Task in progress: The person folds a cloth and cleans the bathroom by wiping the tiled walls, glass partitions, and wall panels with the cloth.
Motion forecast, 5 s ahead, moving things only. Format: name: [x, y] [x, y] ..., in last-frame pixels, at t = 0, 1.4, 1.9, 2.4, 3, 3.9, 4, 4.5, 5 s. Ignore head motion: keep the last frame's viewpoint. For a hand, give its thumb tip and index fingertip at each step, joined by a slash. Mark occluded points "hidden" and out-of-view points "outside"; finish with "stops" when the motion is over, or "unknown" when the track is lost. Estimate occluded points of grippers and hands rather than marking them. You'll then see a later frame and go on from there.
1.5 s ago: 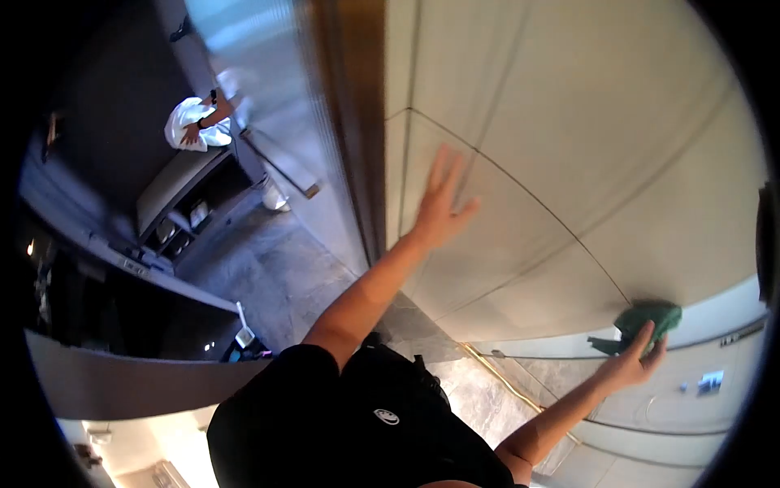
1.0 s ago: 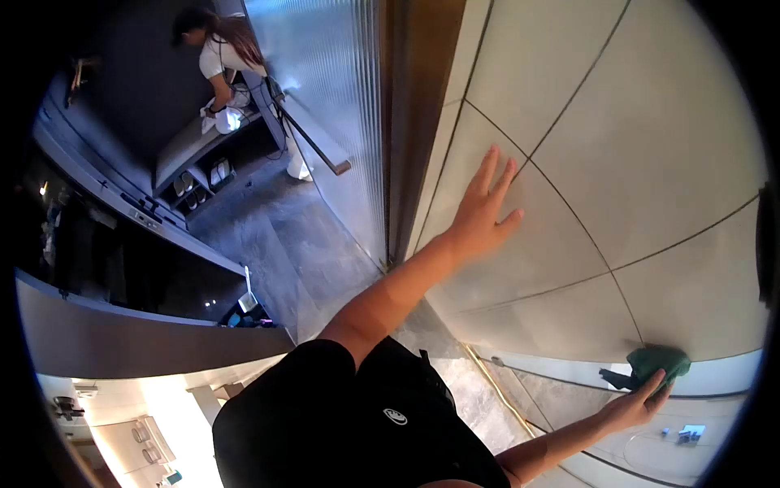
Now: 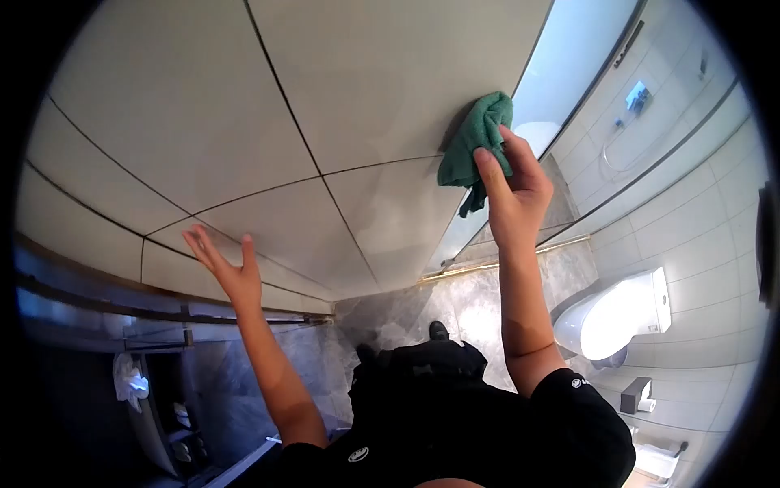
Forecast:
green cleaning cloth: [473, 144] [479, 142] [474, 146] [475, 145] [348, 153] [115, 232] [120, 231] [429, 132] [474, 134]
left hand: [246, 236]/[197, 223] [168, 283]/[122, 316] stops
right hand: [478, 155]/[492, 129] [493, 146]/[503, 122] [490, 145]/[500, 120] [490, 147]/[500, 123] [356, 161]/[361, 132] [127, 251]/[119, 235] [133, 250]/[124, 233] [432, 132]/[456, 116] [488, 129]/[507, 118]

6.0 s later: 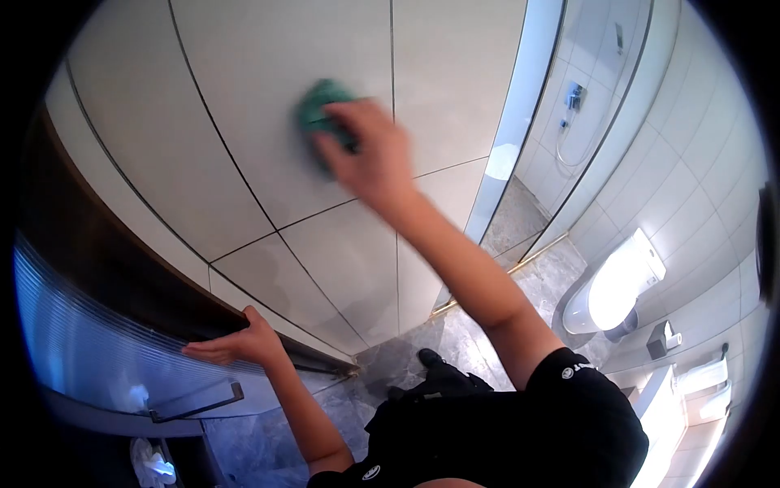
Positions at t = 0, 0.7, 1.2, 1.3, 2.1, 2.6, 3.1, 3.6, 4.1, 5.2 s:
green cleaning cloth: [323, 113] [344, 58] [413, 30] [292, 15] outside outside [82, 76] outside outside outside
left hand: [239, 308]/[187, 347] [241, 309]/[186, 348] [238, 309]/[187, 346] [239, 309]/[187, 347] [237, 311]/[187, 347] [209, 310]/[157, 349] unknown
right hand: [325, 138]/[331, 110] [339, 66]/[357, 44] [405, 30]/[424, 17] [288, 40]/[302, 15] outside outside unknown

